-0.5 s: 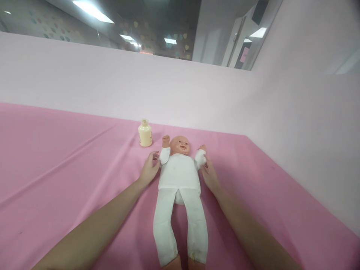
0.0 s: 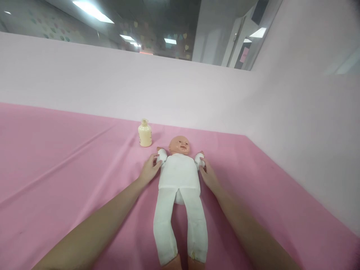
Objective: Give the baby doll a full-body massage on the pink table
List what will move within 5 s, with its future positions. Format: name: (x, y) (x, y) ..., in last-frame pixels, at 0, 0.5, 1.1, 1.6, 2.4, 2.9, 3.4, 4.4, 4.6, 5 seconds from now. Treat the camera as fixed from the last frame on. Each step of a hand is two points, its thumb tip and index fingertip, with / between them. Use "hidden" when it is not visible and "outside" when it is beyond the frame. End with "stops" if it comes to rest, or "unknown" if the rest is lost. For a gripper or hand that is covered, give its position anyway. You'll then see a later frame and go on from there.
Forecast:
right hand: (201, 166)/(201, 158) (201, 168)/(201, 161) (202, 165)/(204, 156) (202, 165)/(201, 158) (202, 168)/(202, 166) (201, 165)/(201, 159) (201, 166)/(201, 157) (203, 169)/(205, 169) (202, 168)/(201, 164) (203, 165)/(202, 159)

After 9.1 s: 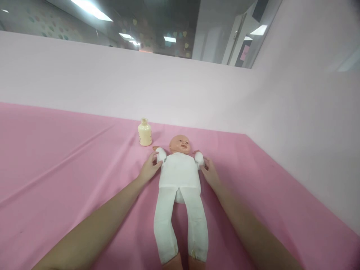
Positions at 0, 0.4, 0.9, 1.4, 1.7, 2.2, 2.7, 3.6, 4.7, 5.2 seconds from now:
left hand: (162, 161)/(159, 153) (162, 163)/(161, 154) (162, 161)/(161, 152) (161, 160)/(162, 154) (162, 160)/(162, 154) (162, 163)/(161, 158) (164, 165)/(166, 158) (160, 158)/(162, 163) (163, 159)/(163, 156) (151, 151)/(152, 150)
right hand: (201, 165)/(204, 157) (202, 167)/(202, 164) (203, 165)/(204, 155) (203, 163)/(201, 158) (200, 164)/(202, 158) (202, 167)/(205, 167) (200, 166)/(200, 162) (201, 164)/(203, 158) (202, 171)/(197, 163) (210, 160)/(208, 157)

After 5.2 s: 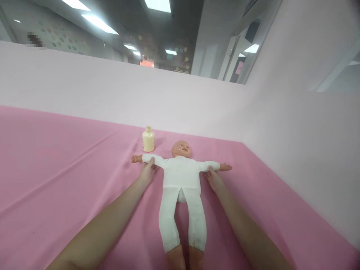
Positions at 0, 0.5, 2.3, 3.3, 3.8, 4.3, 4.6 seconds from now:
left hand: (154, 157)/(155, 156) (154, 158)/(153, 156) (145, 155)/(146, 155) (174, 174)/(179, 167) (171, 171)/(176, 165) unknown

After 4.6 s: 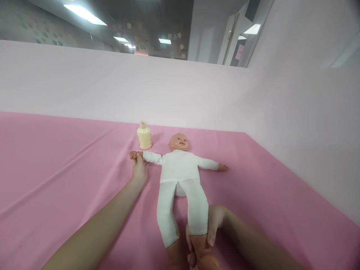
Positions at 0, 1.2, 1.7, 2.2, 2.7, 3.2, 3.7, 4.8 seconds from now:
left hand: (139, 153)/(141, 150) (155, 157)/(156, 151) (146, 154)/(146, 150) (168, 167)/(169, 156) (171, 172)/(175, 162) (154, 156)/(150, 149) unknown
right hand: (216, 250)/(193, 254) (210, 209)/(193, 225) (212, 242)/(196, 253) (205, 185)/(198, 201) (200, 182)/(192, 194) (209, 219)/(193, 230) (206, 228)/(192, 235) (208, 191)/(192, 203)

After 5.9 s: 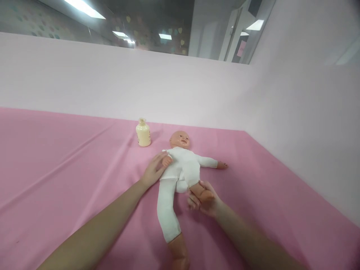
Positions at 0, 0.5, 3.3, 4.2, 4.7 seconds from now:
left hand: (167, 165)/(168, 154) (167, 164)/(168, 153) (166, 166)/(169, 155) (147, 152)/(148, 147) (143, 152)/(143, 149)
right hand: (199, 182)/(189, 198) (201, 185)/(188, 199) (202, 183)/(197, 200) (214, 222)/(195, 236) (212, 247)/(195, 242)

